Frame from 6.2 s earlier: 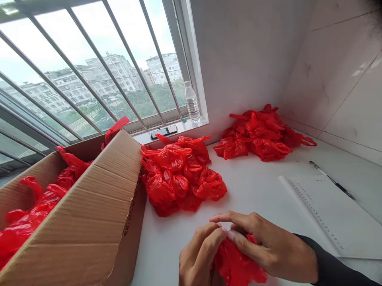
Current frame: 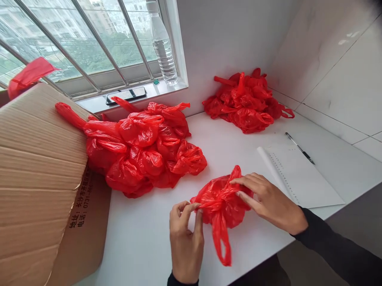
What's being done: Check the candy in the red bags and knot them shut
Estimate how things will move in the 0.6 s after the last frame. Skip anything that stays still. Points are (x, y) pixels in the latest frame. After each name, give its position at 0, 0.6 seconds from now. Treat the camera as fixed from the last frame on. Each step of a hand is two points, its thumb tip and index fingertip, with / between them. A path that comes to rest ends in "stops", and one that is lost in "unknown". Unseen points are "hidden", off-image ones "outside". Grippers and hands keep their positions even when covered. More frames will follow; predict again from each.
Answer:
red plastic candy bag: (221, 203) (202, 211)
left hand: (199, 209)/(202, 206) (170, 218)/(171, 214)
right hand: (239, 191)/(228, 186) (241, 196)/(238, 197)

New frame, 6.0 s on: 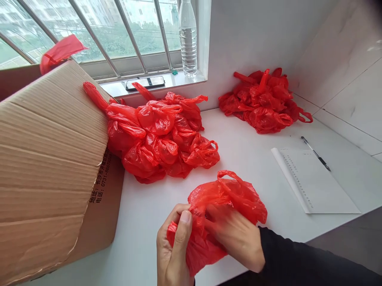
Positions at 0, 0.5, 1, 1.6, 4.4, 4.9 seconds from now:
left hand: (191, 210)/(199, 216) (190, 209)/(195, 208) (194, 211)/(197, 207) (203, 212)/(186, 194) (204, 212)/(191, 191) (205, 214)/(194, 194)

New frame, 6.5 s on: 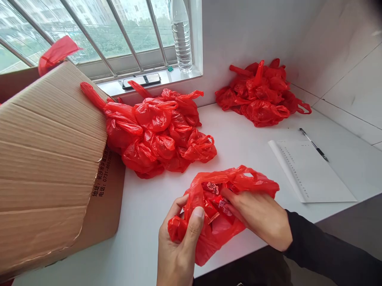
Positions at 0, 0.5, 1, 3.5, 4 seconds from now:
red plastic candy bag: (216, 211) (217, 208) (216, 206) (216, 206) (213, 187)
left hand: (201, 207)/(198, 195) (194, 202)/(196, 195) (195, 201)/(196, 193) (190, 196)/(186, 184) (186, 169)/(183, 164)

